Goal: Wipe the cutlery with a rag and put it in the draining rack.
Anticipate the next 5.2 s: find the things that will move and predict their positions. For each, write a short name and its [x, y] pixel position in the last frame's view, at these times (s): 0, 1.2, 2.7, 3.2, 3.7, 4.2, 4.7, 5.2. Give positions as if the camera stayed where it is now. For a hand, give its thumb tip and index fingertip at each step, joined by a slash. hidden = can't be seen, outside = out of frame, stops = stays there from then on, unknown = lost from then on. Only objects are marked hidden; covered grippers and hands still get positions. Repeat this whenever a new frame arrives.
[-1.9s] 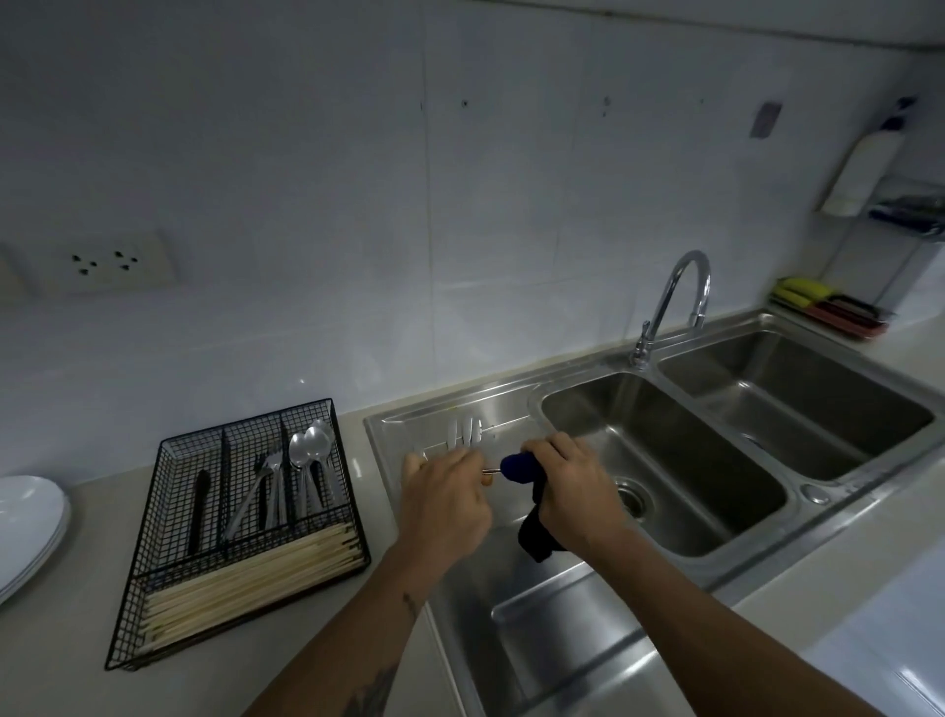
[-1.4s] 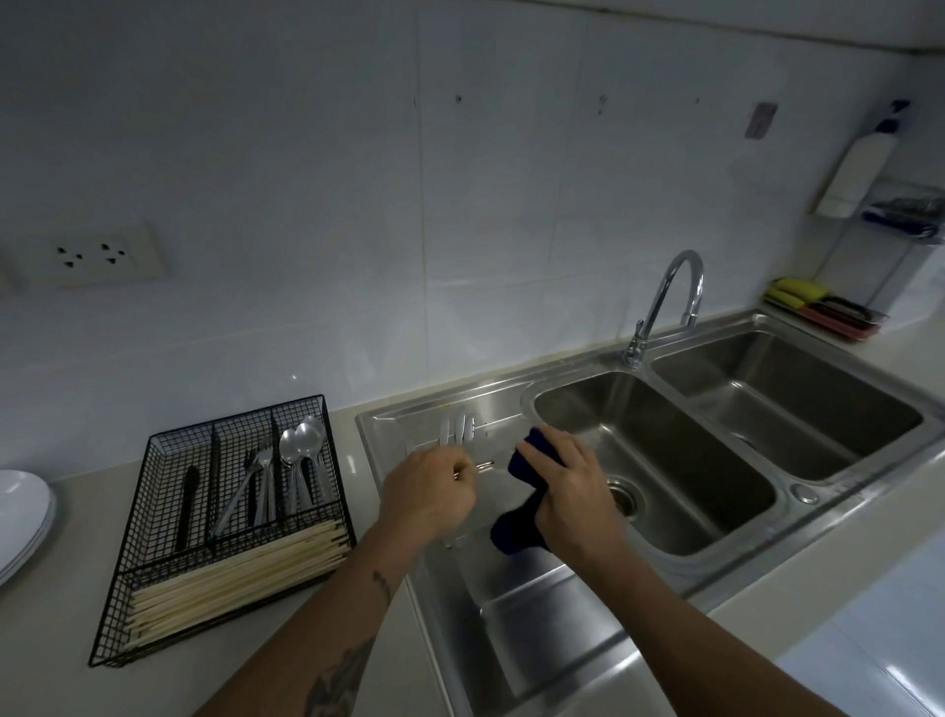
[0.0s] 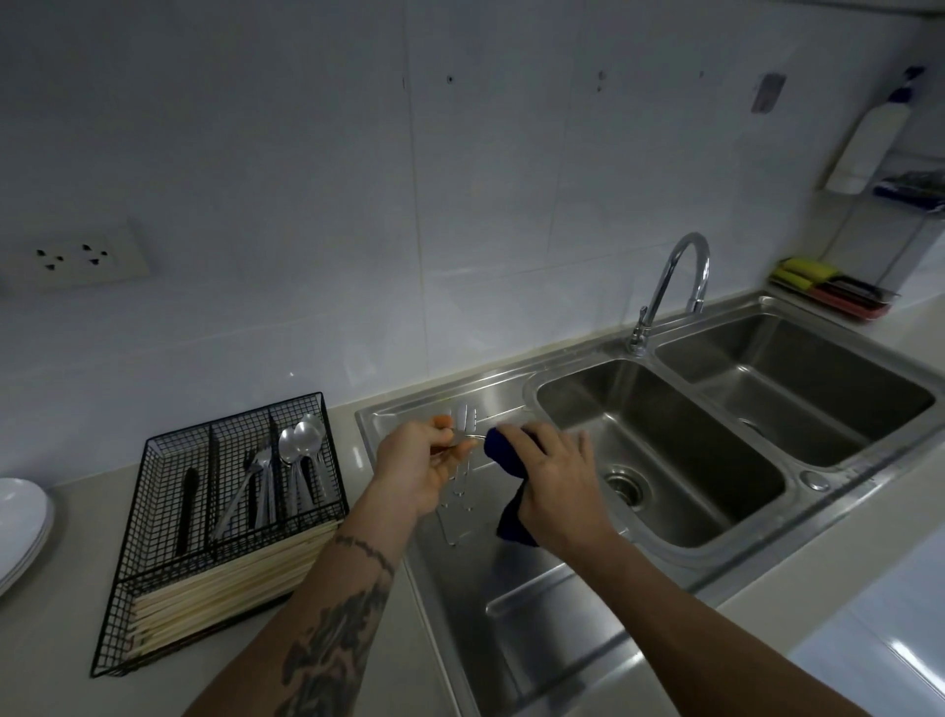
dark blue rag: [514, 482] [495, 486] [421, 504] [420, 503] [429, 502] [476, 503] [502, 501] [508, 500]
steel fork: [468, 436] [455, 452] [275, 475] [269, 479] stops
steel table knife: [444, 506] [444, 506] [444, 506] [444, 506] [444, 506] [444, 506] [421, 487] [413, 484]
left hand: [453, 444]/[455, 426] [437, 438]/[440, 447] [226, 456]/[244, 454] [259, 465]/[237, 443] [260, 502]/[269, 493] [403, 462]/[413, 463] [438, 489]/[420, 474] [431, 492]/[409, 469]
right hand: [525, 489]/[506, 430] [513, 499]/[499, 439] [441, 516]/[406, 466] [436, 498]/[403, 456] [445, 493]/[417, 455] [496, 483]/[469, 447] [524, 483]/[492, 454] [523, 474]/[490, 448]

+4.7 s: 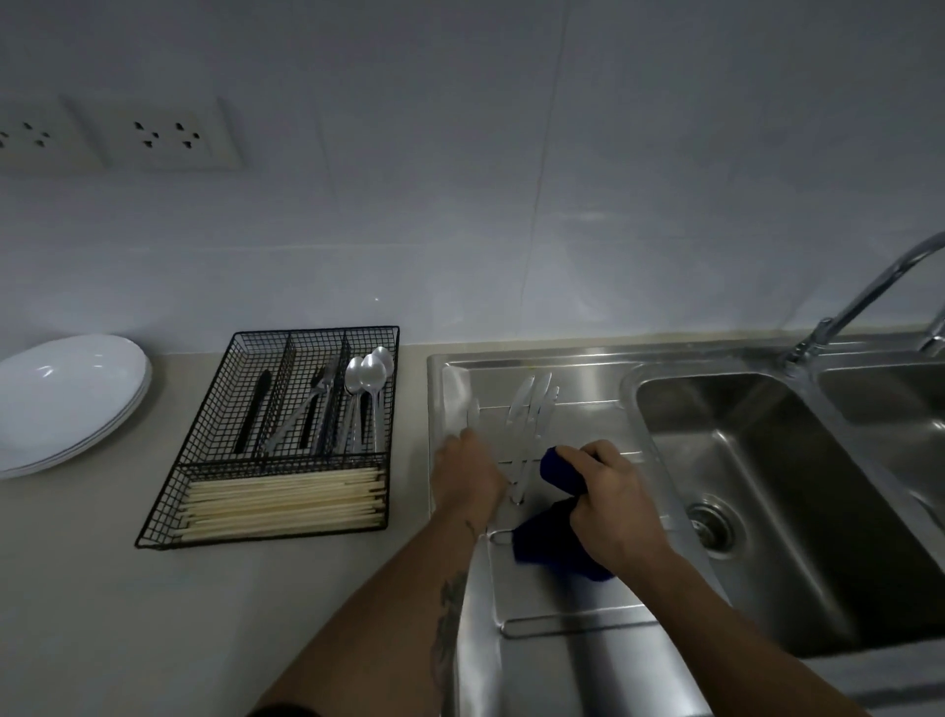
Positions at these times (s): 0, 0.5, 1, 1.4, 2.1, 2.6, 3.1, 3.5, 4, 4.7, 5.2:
dark blue rag: [555, 514] [562, 515] [561, 517] [614, 477] [623, 521] [601, 516] [635, 549] [677, 572] [628, 506] [570, 488] [531, 535]
steel table knife: [475, 455] [470, 451] [461, 444] [514, 464] [567, 489] [566, 498] [569, 520] [573, 499] [562, 454] [538, 446] [465, 422]
left hand: [489, 470]/[475, 447] [481, 471]/[465, 439] [456, 484]/[455, 447] [496, 477]/[512, 455] [532, 489]/[556, 482] [537, 492]/[572, 497] [532, 524]/[549, 534] [562, 516]/[569, 525] [541, 449]/[552, 437] [546, 444]/[548, 448] [464, 408]/[471, 428]
right hand: [587, 504]/[560, 457] [590, 492]/[560, 448] [592, 502]/[562, 456] [634, 469]/[619, 417] [640, 563]/[644, 473] [630, 578]/[619, 495] [645, 603]/[636, 522] [707, 570]/[719, 490] [630, 566]/[654, 472] [577, 533]/[587, 452] [540, 559]/[551, 466]

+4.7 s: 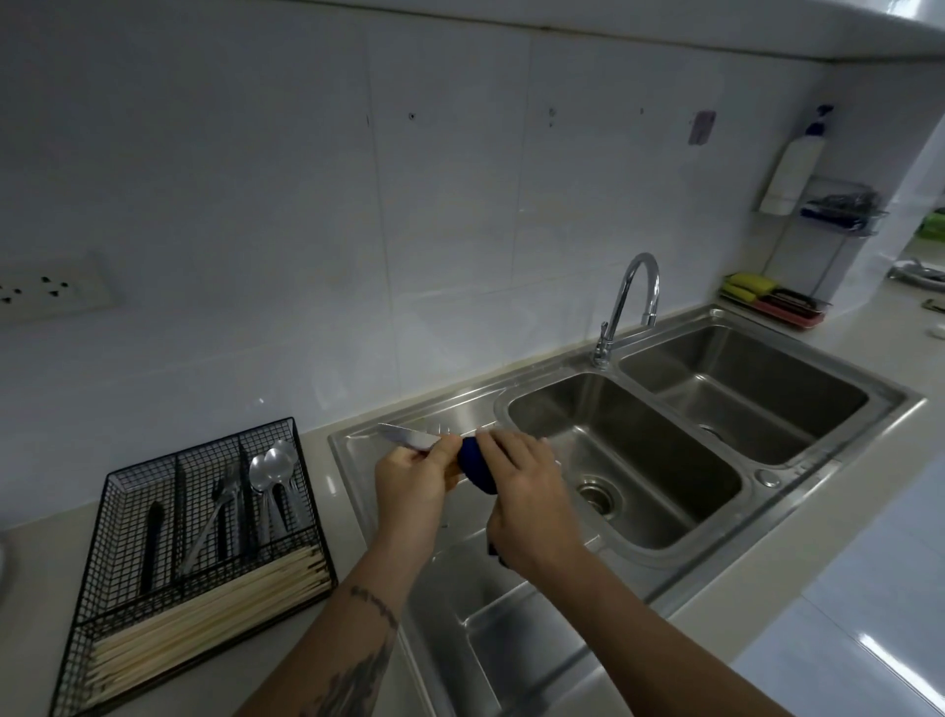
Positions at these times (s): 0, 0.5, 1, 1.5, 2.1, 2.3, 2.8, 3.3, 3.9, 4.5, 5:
dark blue rag: [478, 469] [463, 524] [355, 521] [332, 517] [412, 511] [464, 515] [510, 523] [511, 512] [454, 443] [477, 492] [463, 495]
steel table knife: [447, 449] [386, 456] [218, 503] [149, 519] [166, 536] stops
steel table knife: [420, 460] [420, 460] [420, 460] [420, 460] [420, 460] [420, 460] [419, 466] [411, 479] [418, 449] [422, 498] [417, 507]
left hand: [452, 441]/[455, 445] [383, 441]/[393, 454] [181, 475]/[212, 490] [149, 504]/[152, 512] [267, 473]/[274, 453] [391, 491]/[402, 483] [417, 500]/[415, 501] [416, 506]/[391, 495] [400, 470]/[411, 461] [412, 500]/[412, 510] [391, 504]/[399, 526]
right hand: [494, 499]/[481, 438] [475, 540]/[461, 465] [382, 534]/[347, 475] [363, 530]/[326, 474] [432, 508]/[406, 460] [485, 503]/[460, 461] [531, 498]/[499, 467] [519, 487]/[486, 459] [481, 458]/[452, 424] [496, 505]/[472, 466] [495, 533]/[461, 476]

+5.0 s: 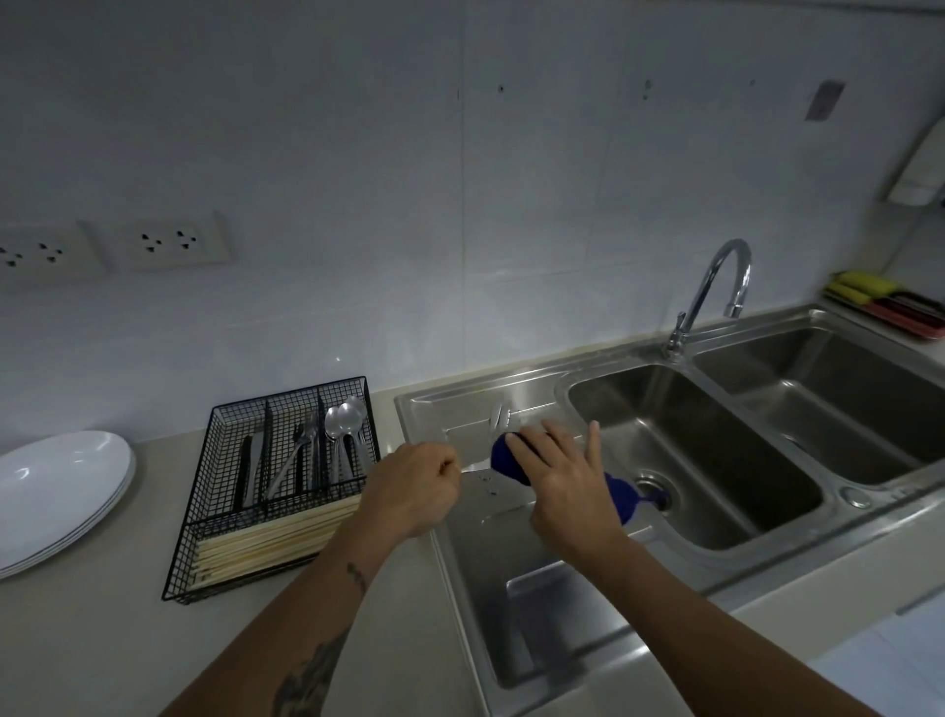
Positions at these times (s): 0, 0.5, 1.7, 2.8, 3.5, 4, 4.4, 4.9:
dark blue rag: [517, 463] [520, 479] [512, 482] [467, 467] [452, 481] [487, 477] [541, 492] [557, 486]
steel table knife: [472, 467] [480, 477] [459, 422] [357, 441] [246, 458] [248, 471] stops
left hand: [449, 460]/[454, 482] [478, 464]/[483, 484] [451, 416]/[457, 410] [330, 424]/[337, 432] [239, 430]/[245, 453] [321, 415]/[325, 406] [484, 453]/[490, 462] [489, 451]/[487, 451]
right hand: [545, 503]/[516, 444] [530, 473]/[516, 424] [521, 476]/[513, 429] [492, 510]/[469, 442] [468, 481]/[444, 434] [500, 476]/[482, 431] [565, 473]/[549, 453] [580, 464]/[556, 449]

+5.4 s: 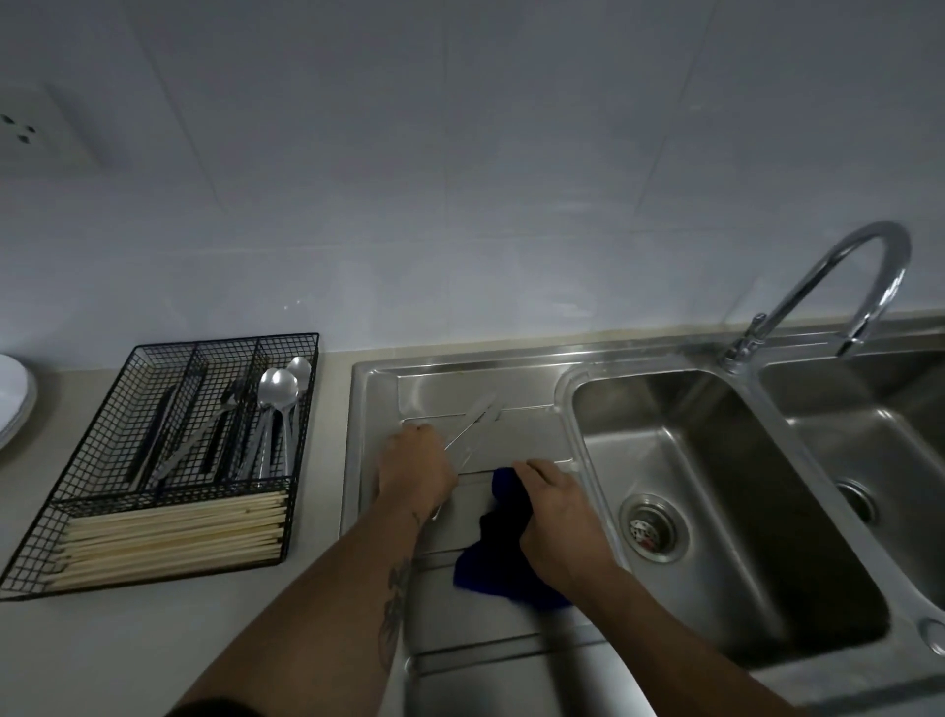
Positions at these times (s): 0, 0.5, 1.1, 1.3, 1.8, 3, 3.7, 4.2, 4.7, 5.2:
dark blue rag: [505, 543] [483, 563] [462, 525] [443, 511] [445, 576] [445, 525] [475, 536] [416, 533] [368, 503] [370, 498]
steel table knife: [450, 442] [428, 453] [411, 481] [412, 471] [422, 507] [424, 467] [395, 473] [268, 458] [133, 401] [141, 431]
left hand: [436, 459]/[431, 453] [395, 473]/[393, 462] [355, 485]/[365, 490] [374, 482]/[375, 496] [372, 507]/[383, 529] [410, 487]/[408, 476] [375, 474]/[378, 481] [229, 418]/[244, 443] [100, 372]/[129, 393] [134, 417]/[127, 420]
right hand: [531, 514]/[512, 474] [515, 542]/[501, 490] [483, 543]/[469, 478] [459, 556]/[441, 476] [471, 585]/[453, 507] [459, 581]/[446, 498] [493, 572]/[477, 507] [428, 546]/[414, 473] [387, 493]/[368, 434] [384, 478]/[367, 428]

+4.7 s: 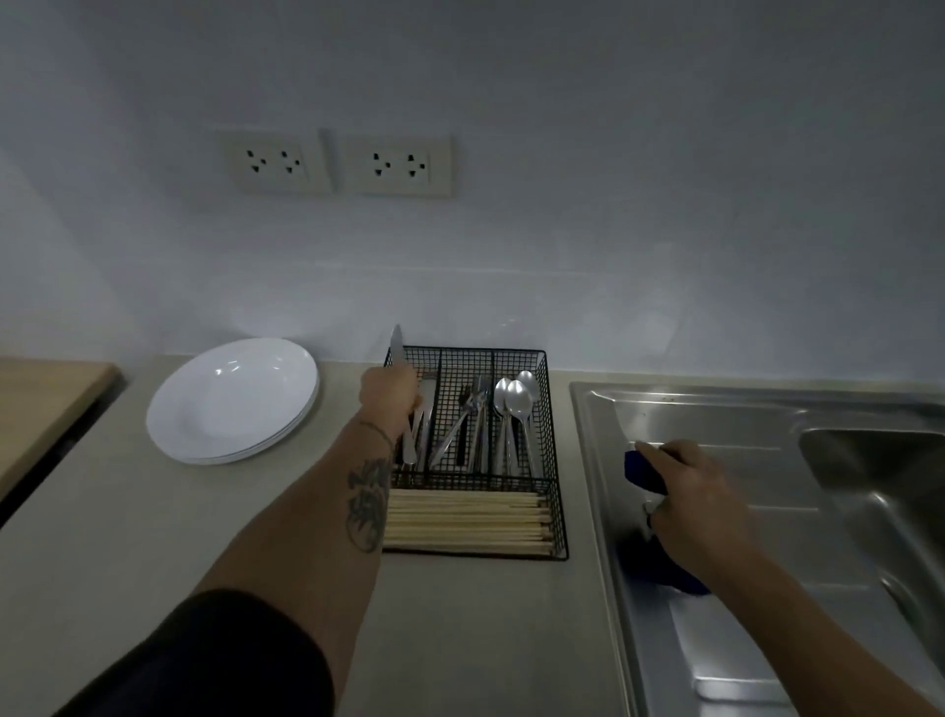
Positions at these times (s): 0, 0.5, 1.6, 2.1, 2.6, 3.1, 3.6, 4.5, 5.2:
dark blue rag: [647, 517] [646, 513] [796, 592] [811, 582] [776, 503] [780, 512] [791, 575] [834, 512] [877, 598]
steel table knife: [402, 392] [410, 419] [420, 417] stops
steel table knife: hidden hidden [684, 504] [690, 500] [697, 497] [707, 506] [715, 522] [755, 460] [677, 445]
left hand: [398, 363]/[414, 384] [419, 406]/[422, 407] [677, 515]/[672, 517] [677, 515]/[672, 506] [672, 499]/[675, 507] [673, 506]/[685, 514] [686, 511]/[688, 537] [775, 483]/[772, 469] [695, 448]/[705, 447]
right hand: [668, 510]/[643, 450] [663, 495]/[637, 444] [835, 562]/[818, 530] [825, 523]/[810, 518] [787, 566]/[771, 489] [799, 570]/[778, 495] [809, 603]/[791, 514] [841, 564]/[840, 482] [764, 585]/[757, 484]

